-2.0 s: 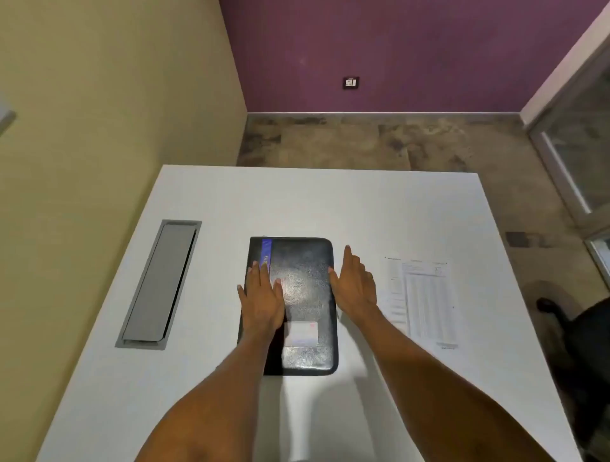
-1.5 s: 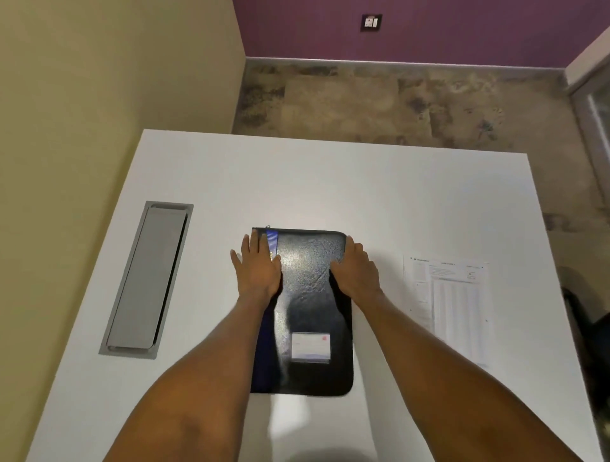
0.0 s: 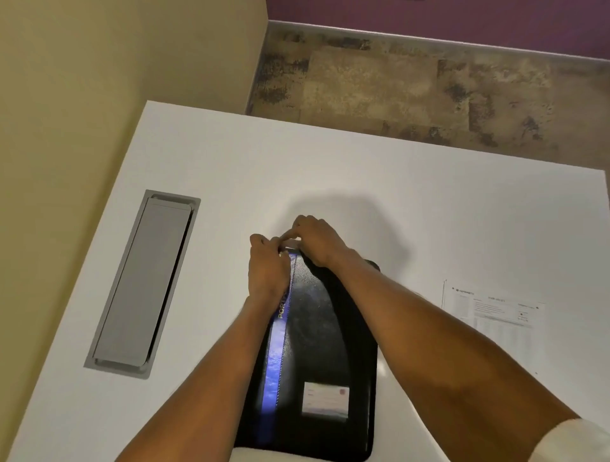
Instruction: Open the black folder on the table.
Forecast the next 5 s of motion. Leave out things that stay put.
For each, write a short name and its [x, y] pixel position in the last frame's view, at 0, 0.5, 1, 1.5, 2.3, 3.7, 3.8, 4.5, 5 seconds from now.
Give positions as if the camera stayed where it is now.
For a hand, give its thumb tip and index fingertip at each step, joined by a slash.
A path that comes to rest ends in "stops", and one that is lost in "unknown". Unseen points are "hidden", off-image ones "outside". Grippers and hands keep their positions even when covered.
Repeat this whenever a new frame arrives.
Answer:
left hand: [280, 251]/[282, 248] [287, 249]/[282, 252] [281, 251]/[281, 253] [280, 256]/[283, 257] [387, 281]/[377, 260] [389, 287]/[378, 271] [390, 291]/[379, 271] outside/[367, 412] outside/[368, 414]
right hand: [290, 242]/[286, 239] [286, 244]/[282, 243] [307, 248]/[307, 249] [374, 258]/[371, 261] [388, 299]/[387, 302] [385, 428]/[380, 425] [382, 440]/[376, 439] [378, 440]/[376, 443] outside

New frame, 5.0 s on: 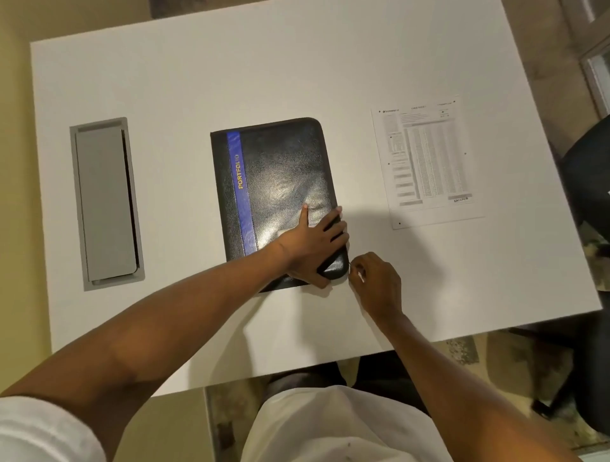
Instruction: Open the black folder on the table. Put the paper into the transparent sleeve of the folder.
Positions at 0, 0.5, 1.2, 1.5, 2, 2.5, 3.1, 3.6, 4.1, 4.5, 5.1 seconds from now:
black zippered portfolio folder: [279, 205] [281, 200] [282, 198] [280, 194] [261, 209] [220, 224] [218, 219] stops
left hand: [331, 284]/[338, 231] [344, 273]/[347, 226] [336, 274]/[343, 230] [344, 277]/[346, 234] [265, 273]/[264, 253] [109, 276]/[91, 251] [150, 285]/[104, 275] [163, 283]/[132, 277] [227, 245]/[197, 230] [337, 199]/[312, 178] [409, 172]/[380, 154]
right hand: [356, 270]/[355, 271] [316, 289]/[320, 292] [261, 307]/[266, 303] [327, 293]/[329, 292] [328, 284]/[321, 246] [336, 282]/[327, 246] [338, 282]/[326, 246] [335, 281]/[325, 247] [340, 254]/[340, 222] [410, 189]/[418, 157] [469, 149]/[481, 134]

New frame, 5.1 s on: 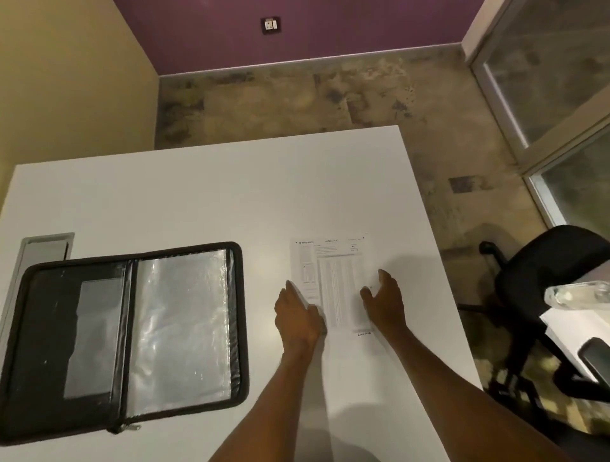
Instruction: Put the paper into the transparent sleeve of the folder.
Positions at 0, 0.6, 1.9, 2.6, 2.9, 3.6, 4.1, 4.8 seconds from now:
stack of printed paper sheets: [336, 293] [338, 295] [309, 278] [316, 289] [317, 290] [256, 312] [207, 296] [218, 256]
left hand: [309, 308]/[287, 286] [310, 292]/[291, 295] [292, 279]/[280, 257] [296, 298]/[291, 284] [298, 300]/[292, 284] [235, 319]/[232, 297] [158, 298]/[160, 294] [134, 266]/[142, 269]
right hand: [365, 290]/[380, 274] [365, 291]/[378, 274] [339, 281]/[338, 270] [337, 295]/[344, 284] [335, 299]/[344, 286] [278, 302]/[274, 290] [221, 287]/[215, 276] [227, 256]/[228, 246]

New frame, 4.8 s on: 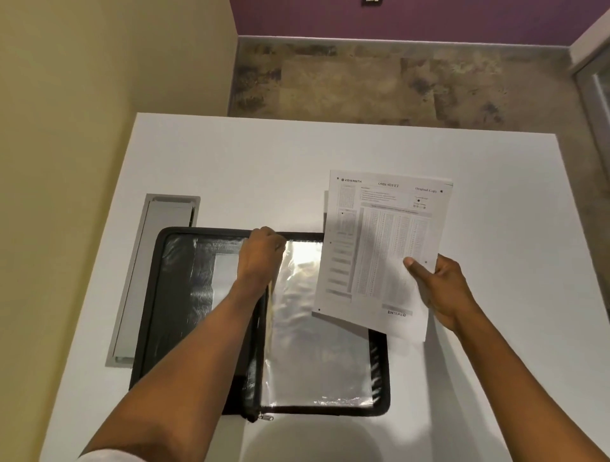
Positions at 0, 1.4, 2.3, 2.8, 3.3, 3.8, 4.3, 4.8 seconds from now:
stack of printed paper sheets: [381, 253] [385, 194] [299, 173] [297, 179] [295, 179] [297, 180] [337, 136] [318, 154]
left hand: [275, 246]/[280, 251] [294, 258]/[295, 258] [297, 263]/[297, 261] [345, 261]/[342, 251] [345, 258]/[356, 260] [347, 259]/[357, 257] [329, 254]/[322, 243] [305, 249]/[306, 248]
right hand: [407, 258]/[406, 247] [408, 206]/[410, 192] [331, 174]/[327, 166] [323, 176]/[320, 173] [318, 174]/[314, 171] [319, 177]/[316, 173] [363, 143]/[360, 131] [348, 156]/[344, 145]

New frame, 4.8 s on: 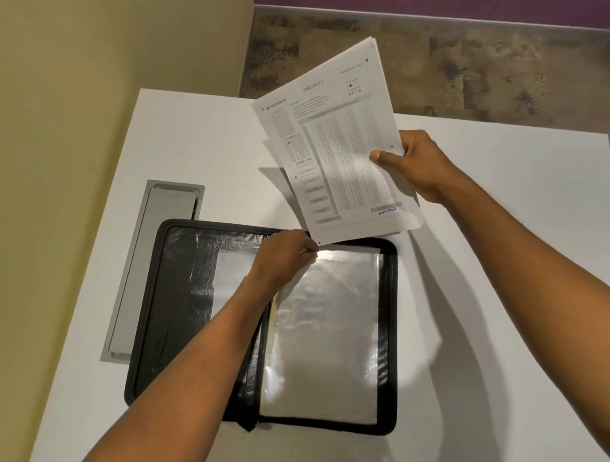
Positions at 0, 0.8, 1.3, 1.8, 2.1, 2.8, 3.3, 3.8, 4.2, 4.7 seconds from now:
stack of printed paper sheets: [337, 149] [320, 194] [319, 201] [318, 197] [320, 204] [324, 211] [323, 214] [323, 214] [327, 220] [328, 235]
left hand: [316, 253]/[316, 252] [360, 264]/[356, 256] [364, 268]/[371, 261] [364, 271]/[369, 261] [368, 273]/[374, 264] [377, 294]/[378, 280] [370, 271]/[371, 270] [368, 267]/[373, 265] [368, 262]/[373, 259] [373, 248]/[375, 256]
right hand: [372, 153]/[368, 140] [343, 194]/[338, 188] [341, 197]/[337, 192] [340, 195]/[336, 188] [344, 203]/[337, 196] [343, 201]/[345, 205] [344, 201]/[355, 204] [358, 212]/[356, 217] [363, 234]/[365, 232] [375, 231]/[384, 227]

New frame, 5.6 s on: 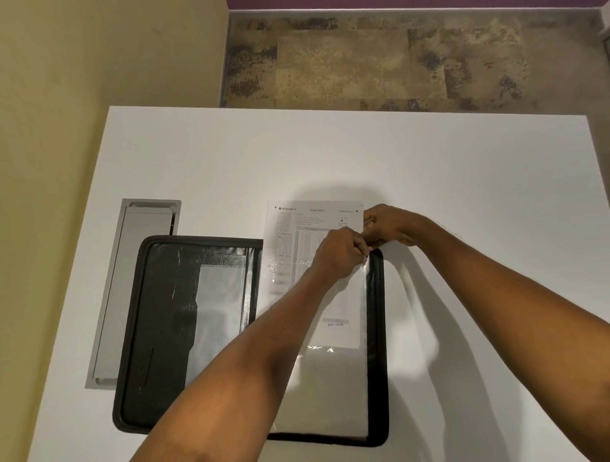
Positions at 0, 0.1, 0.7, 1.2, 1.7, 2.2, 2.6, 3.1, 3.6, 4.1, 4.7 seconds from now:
stack of printed paper sheets: [312, 271] [312, 273] [311, 306] [312, 320] [309, 332] [311, 334] [310, 335] [310, 339] [310, 346] stops
left hand: [360, 258]/[364, 254] [359, 260]/[364, 255] [358, 256]/[366, 255] [359, 253]/[365, 253] [355, 255]/[364, 252] [313, 264]/[316, 259] [308, 258]/[310, 259] [283, 251]/[285, 257] [282, 252]/[283, 257] [284, 253]/[280, 260] [289, 255]/[291, 241]
right hand: [362, 244]/[354, 236] [357, 236]/[353, 232] [365, 244]/[354, 242] [367, 247]/[352, 256] [360, 272]/[354, 263] [353, 267]/[354, 261] [348, 266]/[350, 267] [355, 260]/[357, 264] [352, 261]/[357, 264] [359, 259]/[363, 262] [370, 263]/[369, 266]

